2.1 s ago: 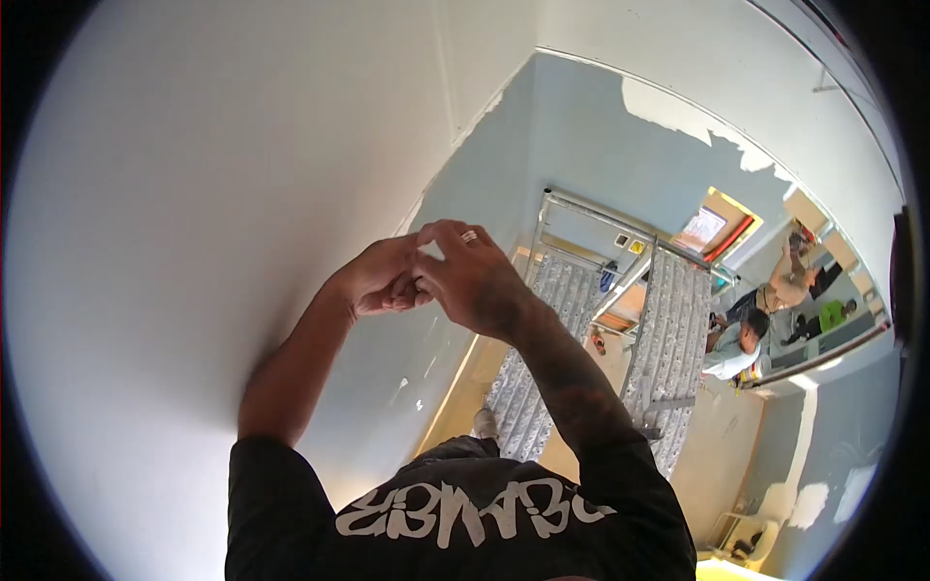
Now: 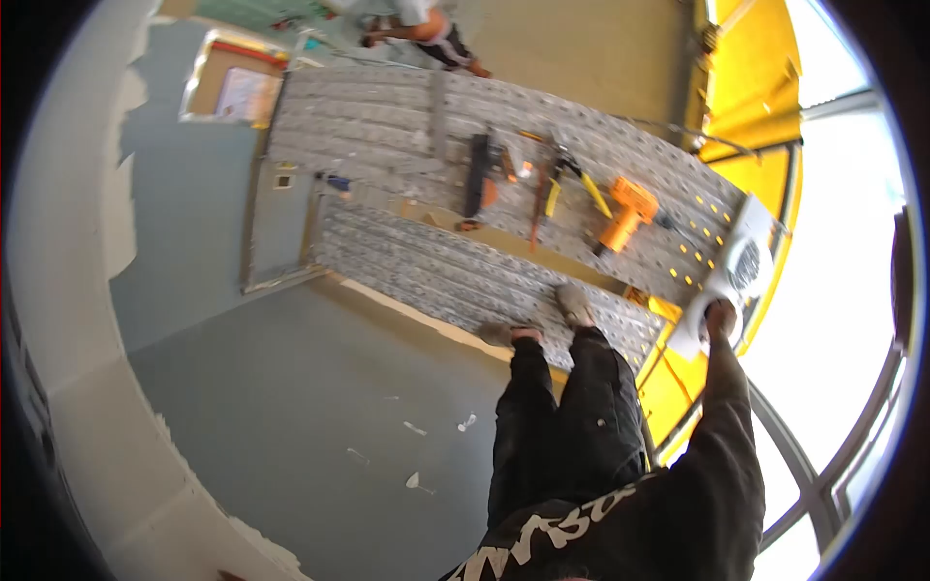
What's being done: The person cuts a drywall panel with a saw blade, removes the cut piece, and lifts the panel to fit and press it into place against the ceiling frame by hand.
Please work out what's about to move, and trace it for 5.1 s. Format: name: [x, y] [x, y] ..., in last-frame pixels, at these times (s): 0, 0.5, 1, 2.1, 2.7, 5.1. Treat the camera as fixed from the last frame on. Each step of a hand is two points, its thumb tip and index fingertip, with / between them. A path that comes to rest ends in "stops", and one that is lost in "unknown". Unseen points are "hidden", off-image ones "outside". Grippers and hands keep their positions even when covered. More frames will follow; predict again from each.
large white drywall panel: [182, 549] [181, 570] outside outside [160, 571] hidden
left hand: [224, 574]/[217, 579] [222, 575]/outside [217, 580]/outside [203, 564]/[211, 562] [207, 546]/[214, 552] outside
right hand: [715, 300]/[715, 301] [721, 302]/[724, 306] [666, 287]/[667, 283] [225, 577]/[218, 573] [163, 487]/[159, 475] unknown

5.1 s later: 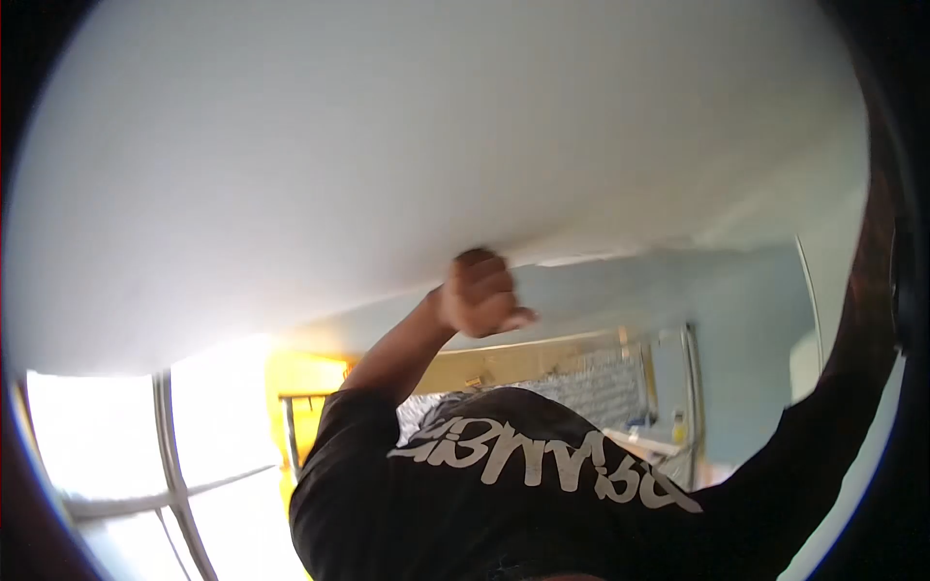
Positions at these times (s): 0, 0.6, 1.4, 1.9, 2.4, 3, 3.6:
large white drywall panel: [421, 153] [228, 234] [166, 189] [173, 190] [171, 220] [273, 128] [229, 138]
left hand: [484, 307]/[454, 306] [240, 344]/[258, 320] [234, 335]/[253, 300] [230, 342]/[246, 304] [242, 357]/[260, 319] [244, 278]/[274, 272] [229, 283]/[254, 285]

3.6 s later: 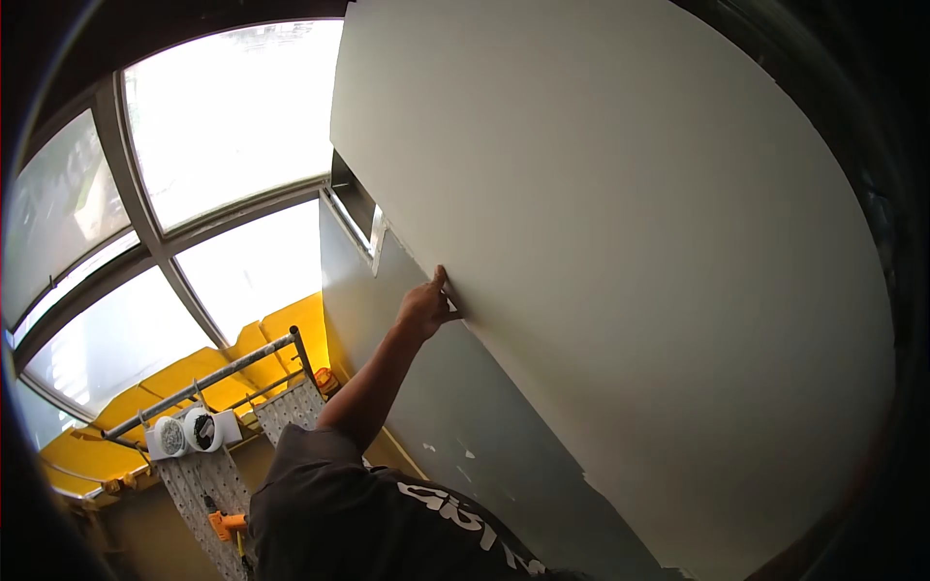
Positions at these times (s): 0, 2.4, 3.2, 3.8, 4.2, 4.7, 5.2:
large white drywall panel: [618, 254] hidden [762, 385] [765, 397] [730, 457] [709, 524] [688, 567]

